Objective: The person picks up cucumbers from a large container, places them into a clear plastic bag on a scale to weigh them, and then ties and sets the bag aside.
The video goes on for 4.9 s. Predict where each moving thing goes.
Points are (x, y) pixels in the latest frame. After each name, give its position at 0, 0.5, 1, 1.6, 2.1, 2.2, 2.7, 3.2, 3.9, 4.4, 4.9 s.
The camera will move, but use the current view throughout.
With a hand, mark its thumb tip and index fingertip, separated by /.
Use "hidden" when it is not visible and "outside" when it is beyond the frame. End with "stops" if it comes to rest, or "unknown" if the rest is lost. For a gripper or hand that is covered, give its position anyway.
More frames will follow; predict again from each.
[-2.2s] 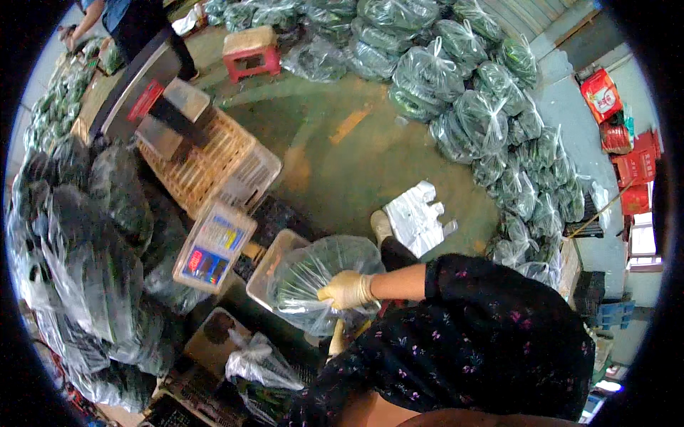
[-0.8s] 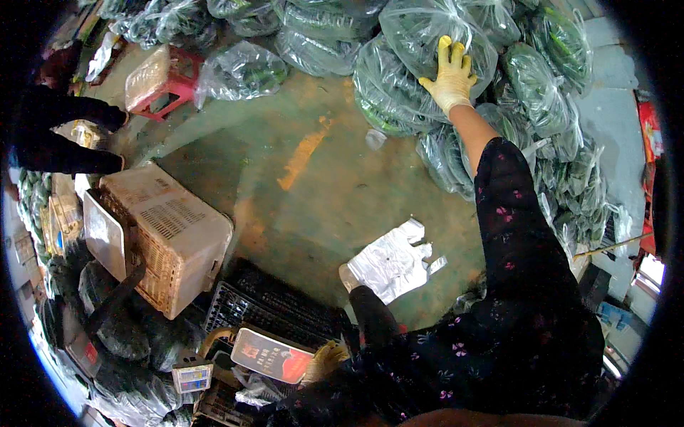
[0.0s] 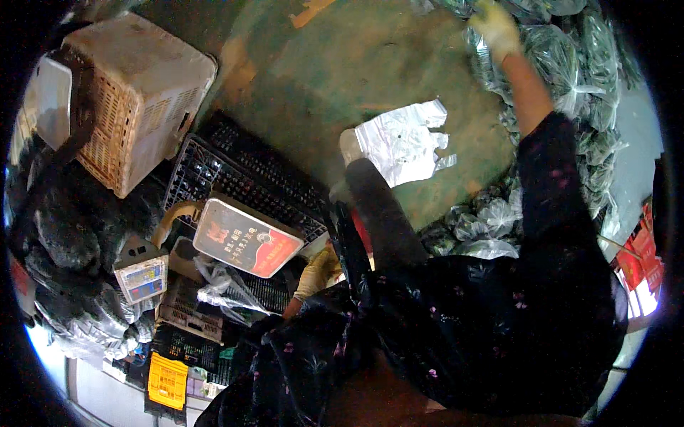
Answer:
clear plastic bag with handles: hidden hidden hidden (497, 175) (447, 256) (436, 298) (328, 322) (286, 294) (261, 319) (273, 317) (252, 317)
left hand: (325, 254)/(334, 248) (268, 250)/(269, 234) (275, 261)/(276, 246) (286, 294)/(285, 280) (278, 302)/(275, 288) (282, 308)/(277, 295) (299, 318)/(297, 310) (242, 335)/(236, 325) (233, 351)/(228, 342) (240, 341)/(239, 334) (232, 344)/(220, 338)
right hand: (464, 20)/(473, 6) (363, 122)/(374, 119) (413, 114)/(420, 109) (581, 208)/(565, 208) (556, 332)/(548, 322) (518, 380)/(511, 369) (329, 344)/(322, 342) (364, 244)/(366, 233) (328, 283)/(309, 273) (282, 319)/(269, 313) (239, 326)/(236, 320)

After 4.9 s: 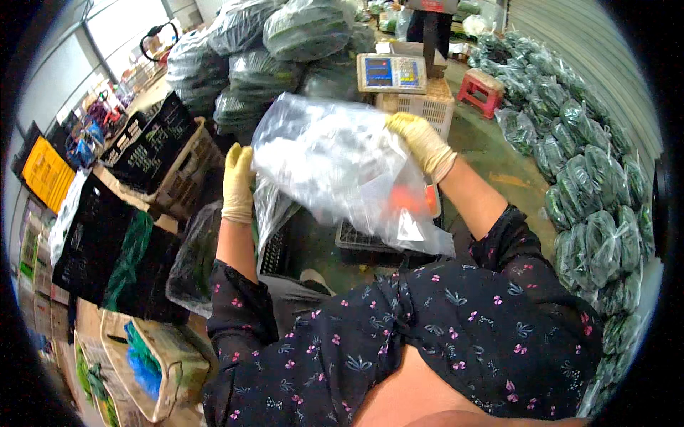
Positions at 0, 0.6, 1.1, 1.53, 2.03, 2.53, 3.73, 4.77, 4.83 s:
clear plastic bag with handles: (340, 169) (346, 155) (325, 236) (290, 213) (320, 207) (327, 233) (334, 267) (309, 287) (309, 286)
left hand: (250, 149)/(242, 145) (358, 207)/(330, 169) (264, 187)/(294, 186) (210, 189)/(233, 187) (273, 200)/(294, 212) (281, 221)/(306, 242) (294, 321)/(306, 316) (283, 252)/(303, 257) (285, 250)/(305, 256)
right hand: (388, 122)/(384, 126) (375, 110)/(369, 107) (350, 134)/(344, 127) (330, 221)/(326, 194) (305, 257)/(280, 214) (304, 195)/(291, 188) (328, 250)/(320, 246) (260, 216)/(261, 219) (249, 213)/(250, 216)

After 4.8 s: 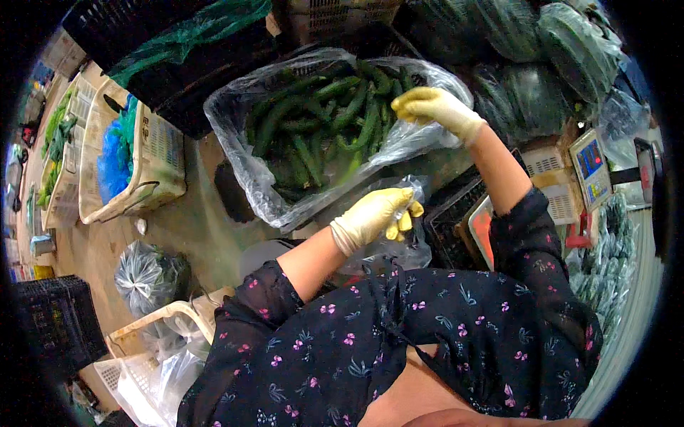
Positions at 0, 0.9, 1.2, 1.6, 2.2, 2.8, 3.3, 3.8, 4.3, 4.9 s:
clear plastic bag with handles: (393, 243) (389, 231) (372, 239) (385, 216) (417, 184) (401, 178) (410, 192) (430, 182) (409, 191) (424, 198)
hook-tipped cucumber: hidden (471, 132) (386, 206) (393, 200) hidden hidden hidden hidden hidden hidden
thick cucumber: hidden hidden hidden hidden (373, 85) (377, 84) (438, 148) (388, 194) hidden hidden
left hand: (409, 190)/(417, 213) (371, 168)/(390, 175) (330, 163)/(369, 166) (307, 197)/(353, 191) (371, 174)/(382, 175) (377, 181)/(380, 173) (358, 165)/(370, 164) (359, 163)/(387, 181) (324, 154)/(343, 157) (396, 189)/(394, 180)
right hand: (405, 113)/(397, 113) (507, 95)/(483, 82) (385, 226)/(380, 216) (418, 215)/(422, 186) (423, 145)/(416, 133) (382, 91)/(380, 87) (491, 129)/(474, 127) (401, 172)/(388, 174) (451, 182)/(460, 167) (419, 120)/(412, 115)

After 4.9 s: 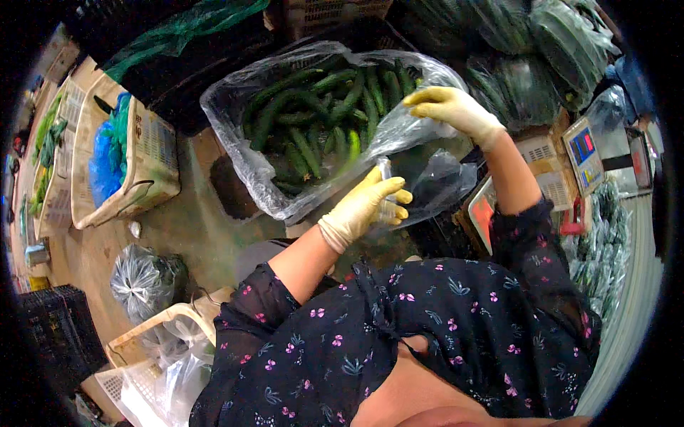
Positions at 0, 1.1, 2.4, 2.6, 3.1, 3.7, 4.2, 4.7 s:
clear plastic bag with handles: (427, 187) (422, 191) (376, 179) (396, 174) (403, 189) (405, 188) (394, 190) (405, 194)
long slender cucumber: (375, 91) (459, 166) hidden hidden hidden hidden hidden hidden
pair of curved cucumbers: (283, 98) (283, 98) (289, 106) (319, 85) (457, 99) (399, 204) (409, 183) (412, 184)
left hand: (401, 179)/(396, 170) (354, 153)/(376, 161) (394, 177)/(391, 172) (396, 179)/(390, 172) (365, 163)/(378, 167) (343, 161)/(362, 167) (338, 164)/(361, 171) (355, 173)/(374, 178)
right hand: (421, 111)/(413, 106) (504, 168)/(491, 136) (322, 104)/(318, 85) (354, 91)/(354, 75) (450, 124)/(401, 96) (408, 210)/(394, 204) (425, 175)/(428, 165) (421, 197)/(416, 169)

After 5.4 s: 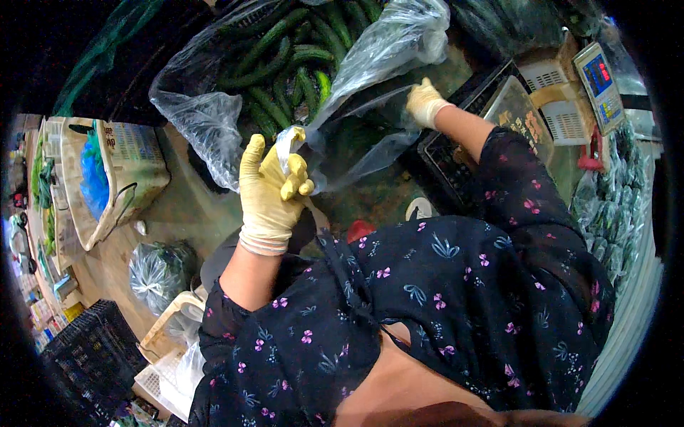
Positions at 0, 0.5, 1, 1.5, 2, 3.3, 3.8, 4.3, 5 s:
clear plastic bag with handles: (361, 139) (378, 142) (373, 142) (386, 136) (441, 108) (545, 148) (540, 145) (545, 141) (544, 126)
left hand: (253, 137)/(302, 132) (300, 143)/(327, 139) (301, 159)/(344, 164) (312, 174)/(342, 174) unknown
right hand: (419, 116)/(417, 108) (463, 120)/(451, 119) (388, 145)/(387, 138) (403, 112)/(404, 101) (530, 65)/(535, 55) (494, 130)/(500, 124) (501, 154)/(497, 134) (509, 120)/(510, 100) (521, 115)/(526, 104)

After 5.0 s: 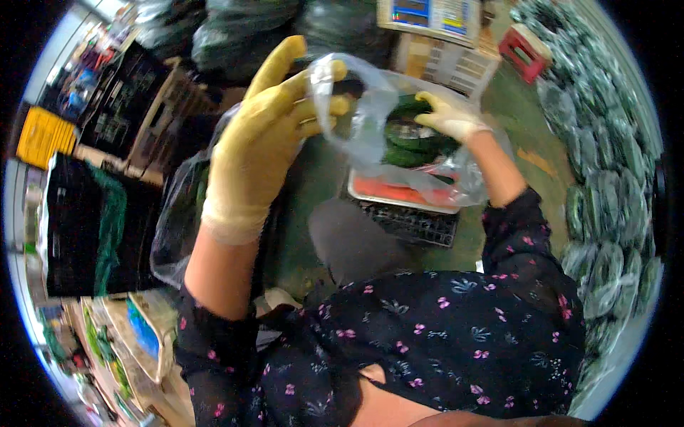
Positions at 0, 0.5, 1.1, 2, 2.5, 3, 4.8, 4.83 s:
C-shaped cucumber: hidden (200, 238) (226, 232) (196, 286) (198, 286) (197, 295) (184, 272) (186, 270)
long straight cucumber: hidden (208, 200) (208, 200) (221, 211) (197, 216) (197, 275) (167, 260) (169, 259)
left hand: (277, 84)/(306, 52) (206, 256)/(214, 247) (154, 308)/(149, 307) (183, 279)/(189, 276) (180, 278)/(185, 260) (171, 293)/(175, 269) (189, 271)/(182, 255) (192, 269)/(184, 253)
right hand: (425, 117)/(424, 98) (248, 251)/(234, 242) (238, 224)/(226, 219) (235, 184)/(228, 178) (216, 199)/(217, 235) (211, 262)/(232, 273) (211, 287)/(195, 253) (210, 287)/(194, 253)

